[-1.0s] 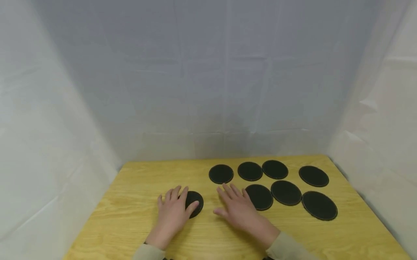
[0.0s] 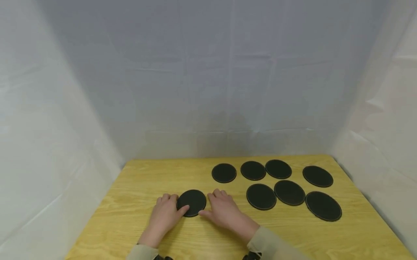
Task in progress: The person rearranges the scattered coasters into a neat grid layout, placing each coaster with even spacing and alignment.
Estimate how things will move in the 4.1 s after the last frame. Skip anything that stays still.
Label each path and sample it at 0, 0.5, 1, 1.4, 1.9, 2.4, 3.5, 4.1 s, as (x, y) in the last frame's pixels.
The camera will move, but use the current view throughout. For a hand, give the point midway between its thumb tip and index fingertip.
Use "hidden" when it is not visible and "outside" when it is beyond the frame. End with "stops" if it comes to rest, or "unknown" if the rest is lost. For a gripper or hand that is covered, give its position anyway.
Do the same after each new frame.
round black coaster: (192, 203) (191, 203) (192, 202) (199, 201) (203, 200) stops
left hand: (178, 200) (178, 202) (179, 202) (185, 201) (189, 201) (189, 201) (186, 190) (200, 174)
right hand: (199, 201) (200, 204) (200, 202) (206, 197) (210, 197) (210, 198) (217, 189) (228, 172)

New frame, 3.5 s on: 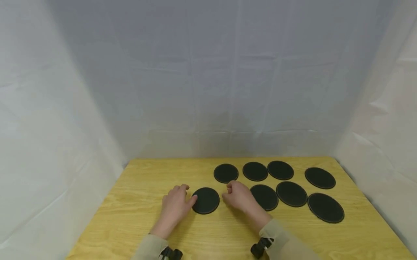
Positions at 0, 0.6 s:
left hand: (188, 190) (202, 174)
right hand: (219, 189) (230, 173)

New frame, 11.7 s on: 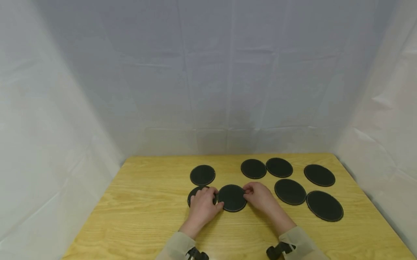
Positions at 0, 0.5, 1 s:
left hand: (215, 196) (215, 196) (216, 186)
right hand: (237, 191) (237, 190) (247, 180)

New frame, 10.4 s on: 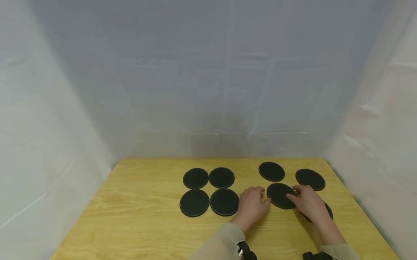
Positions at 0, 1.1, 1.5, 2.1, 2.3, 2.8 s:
round black coaster: (282, 196) (279, 196) (279, 197) (278, 196) (278, 195) (276, 190)

